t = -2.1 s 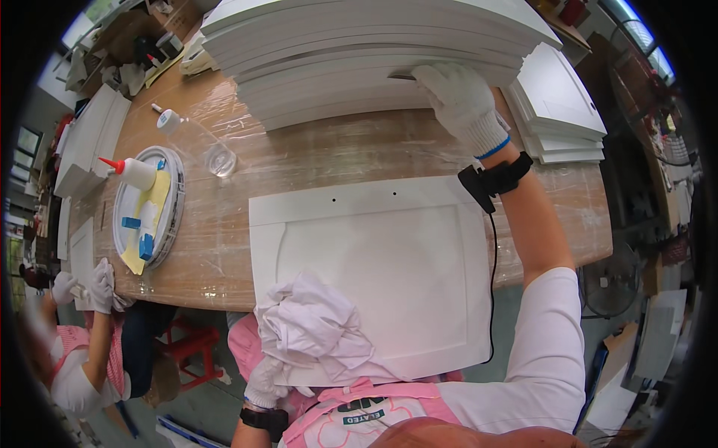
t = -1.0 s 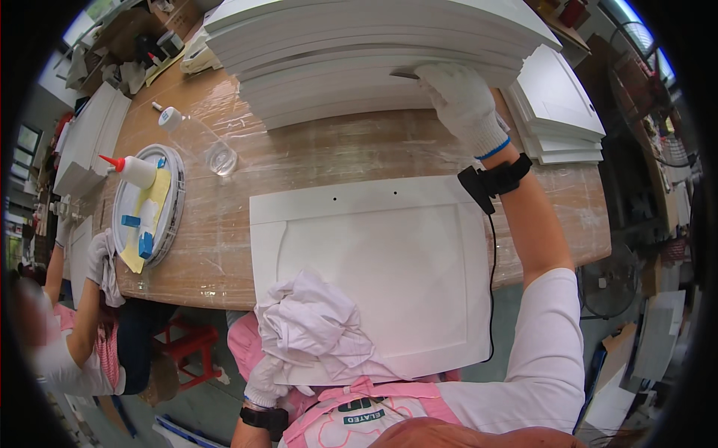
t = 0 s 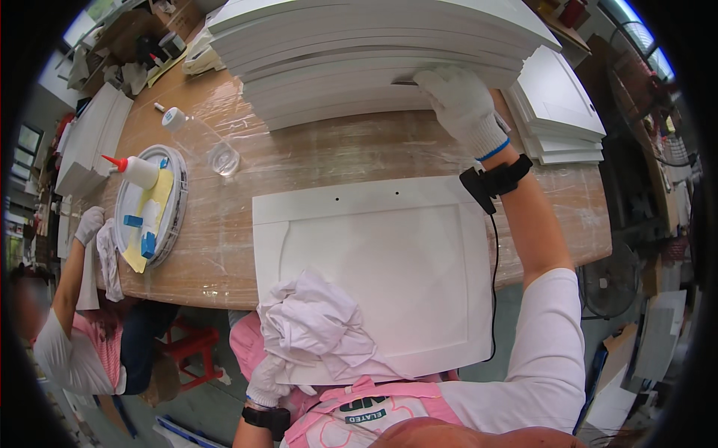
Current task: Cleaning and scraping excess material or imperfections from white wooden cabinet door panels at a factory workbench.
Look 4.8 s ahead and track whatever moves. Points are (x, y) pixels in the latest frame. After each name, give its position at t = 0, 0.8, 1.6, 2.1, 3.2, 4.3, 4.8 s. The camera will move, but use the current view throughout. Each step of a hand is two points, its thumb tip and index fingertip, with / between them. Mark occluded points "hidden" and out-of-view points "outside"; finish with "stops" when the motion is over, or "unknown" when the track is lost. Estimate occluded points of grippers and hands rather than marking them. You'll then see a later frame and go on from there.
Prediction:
small metal scraper blade: (406, 83) (411, 80) (322, 156) (283, 228) (282, 228) (280, 220) (278, 226)
white cabinet door panel: (378, 278) (380, 277) (370, 278) (359, 284) stops
left hand: (277, 356)/(292, 347) (281, 351)/(294, 344) (290, 353)/(306, 347) (306, 384)/(313, 368) (303, 376)/(320, 350) stops
right hand: (428, 90)/(418, 76) (430, 89)/(423, 78) (341, 158)/(337, 151) (298, 228)/(285, 220) (297, 228)/(283, 219) stops

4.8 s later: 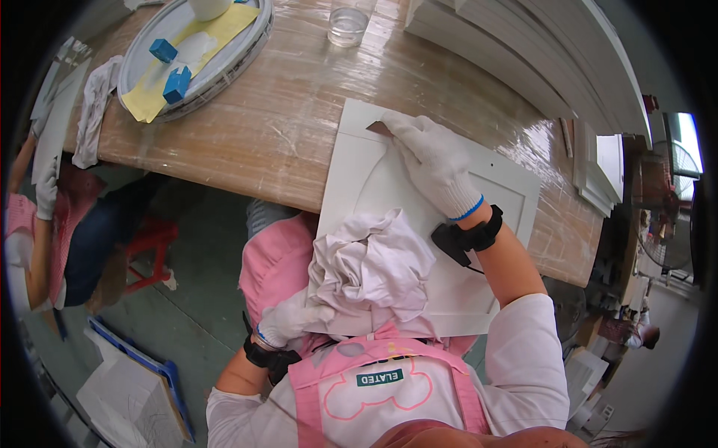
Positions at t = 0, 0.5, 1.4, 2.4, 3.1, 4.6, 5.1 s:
small metal scraper blade: (380, 129) (375, 127) (508, 107) (432, 188) (386, 263) (383, 271) (401, 256)
white cabinet door panel: (421, 224) (420, 223) (407, 227) (450, 207) (441, 204) (440, 211) (438, 213)
crumpled white cloth: (372, 263) (372, 263) (372, 263) (421, 163) (439, 157) stops
left hand: (331, 314)/(344, 282) (331, 315)/(346, 285) (301, 294)/(307, 277) (317, 268)/(345, 255) (340, 284)/(354, 281) (342, 286)/(357, 283) (341, 290)/(354, 283)
right hand: (401, 138)/(389, 119) (396, 138)/(384, 118) (519, 125)/(503, 125) (439, 207)/(429, 204) (414, 270)/(394, 250) (411, 271)/(388, 254) (420, 267)/(408, 247)

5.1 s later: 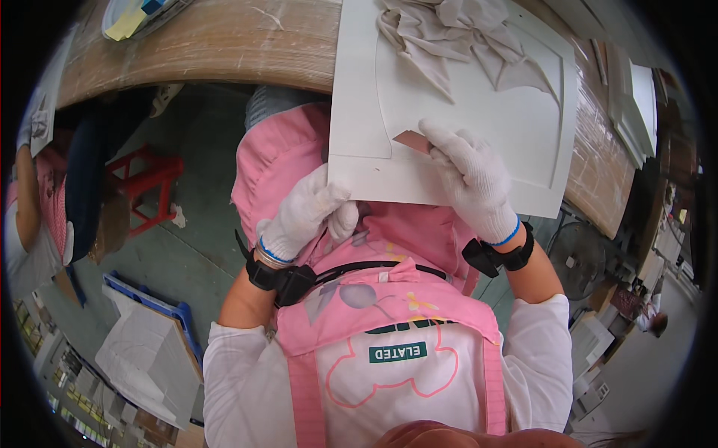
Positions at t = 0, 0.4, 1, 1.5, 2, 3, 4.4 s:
small metal scraper blade: (413, 141) (440, 150) (410, 157) (405, 155) (425, 157) (385, 147) (366, 143)
left hand: (339, 182)/(357, 179) (370, 199)/(371, 153) (324, 173)/(325, 161) (338, 171)/(344, 172) (341, 170)/(340, 156) (341, 174)/(347, 175) (345, 175)/(352, 178)
right hand: (437, 159)/(422, 128) (456, 166)/(454, 139) (432, 177)/(428, 153) (432, 169)/(425, 148) (444, 171)/(433, 149) (413, 149)/(402, 134) (387, 146)/(373, 129)

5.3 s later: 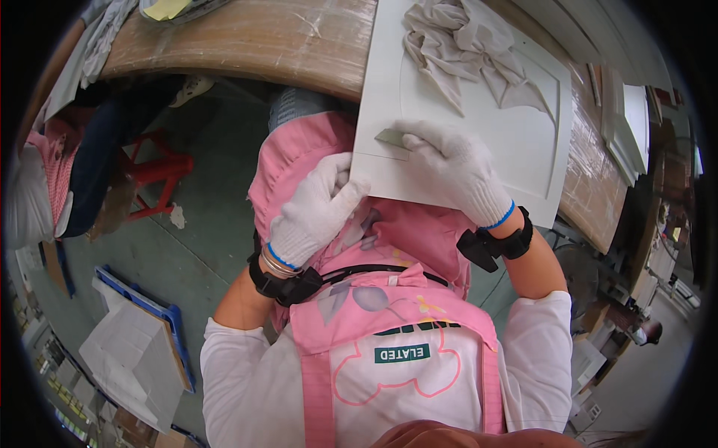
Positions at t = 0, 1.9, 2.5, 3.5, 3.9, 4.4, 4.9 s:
small metal scraper blade: (392, 138) (490, 188) (510, 190) (540, 202) (531, 200) (539, 202) (553, 206)
white cabinet door panel: (469, 101) (461, 113) (467, 111) (465, 110) (465, 109) (461, 108) (466, 110)
left hand: (363, 178)/(361, 167) (345, 147)/(346, 143) (346, 148)/(346, 141) unknown
right hand: (413, 141)/(402, 125) (482, 219)/(496, 190) (503, 218)/(511, 192) (532, 222)/(544, 204) (529, 221)/(539, 203) (535, 221)/(546, 206) (553, 212)/(558, 208)

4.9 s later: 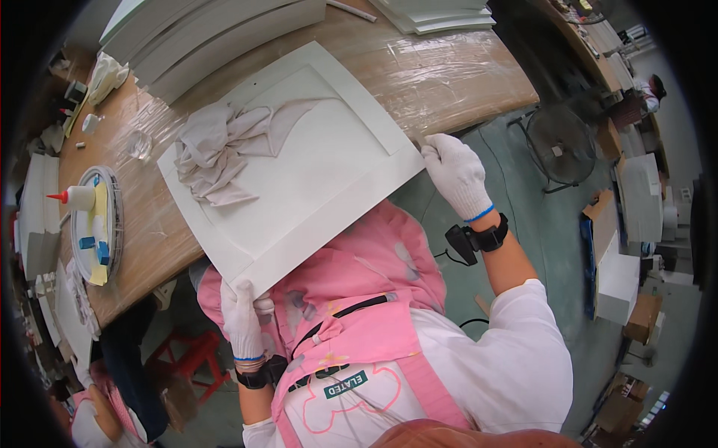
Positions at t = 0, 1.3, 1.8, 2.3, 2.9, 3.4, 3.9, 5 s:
white cabinet door panel: (288, 165) (271, 169) stops
crumpled white cloth: (224, 149) (228, 166) (360, 113) (329, 124) (328, 125) (323, 126) (322, 128) (409, 145)
clear plastic bottle with white cap: (118, 136) (118, 136) (118, 136) (151, 242) (152, 214) (146, 220) (148, 230) (189, 336)
left hand: (238, 276)/(244, 270) (157, 245)/(145, 238) (144, 121)/(116, 127) (153, 245)/(137, 213) (153, 201)/(149, 178) (147, 205)/(138, 183) (151, 215)/(139, 196) (190, 321)/(177, 293)
right hand: (425, 146)/(429, 136) (200, 156)/(170, 132) (317, 99)/(309, 90) (322, 124)/(297, 109) (324, 126)/(297, 110) (321, 125)/(296, 109) (318, 124)/(295, 110) (400, 133)/(382, 107)

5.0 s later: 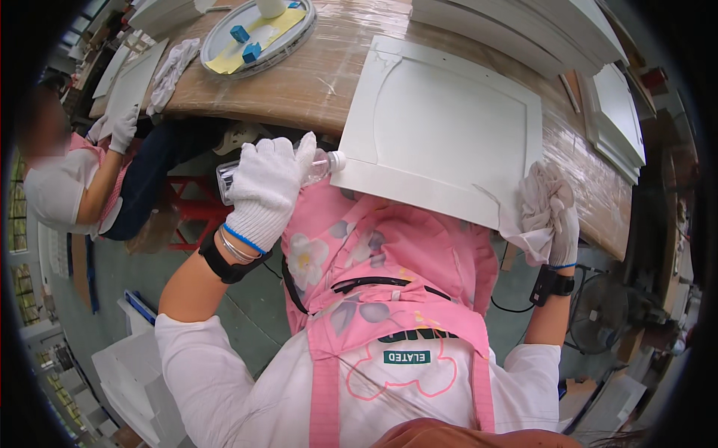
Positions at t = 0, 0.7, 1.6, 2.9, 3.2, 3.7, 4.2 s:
white cabinet door panel: (442, 125) (442, 125) (442, 125) (442, 125) (445, 139) (446, 142) (447, 129)
crumpled white cloth: (536, 208) (554, 238) (565, 245) (554, 243) (521, 220) (499, 214) (515, 203)
clear plastic bottle with white cap: (280, 174) (308, 165) (455, 204) (317, 31) stops
left hand: (289, 165)/(306, 135) (302, 171)/(320, 125) (451, 205)/(484, 184) (345, 75)/(302, 45) (420, 203)/(441, 177) (426, 200)/(444, 175) (429, 198)/(443, 170)
right hand: (552, 193)/(551, 169) (571, 234)/(565, 223) (585, 232)/(579, 218) (560, 224)/(558, 215) (531, 225)/(532, 206) (505, 221)/(508, 201) (530, 205)/(528, 187)

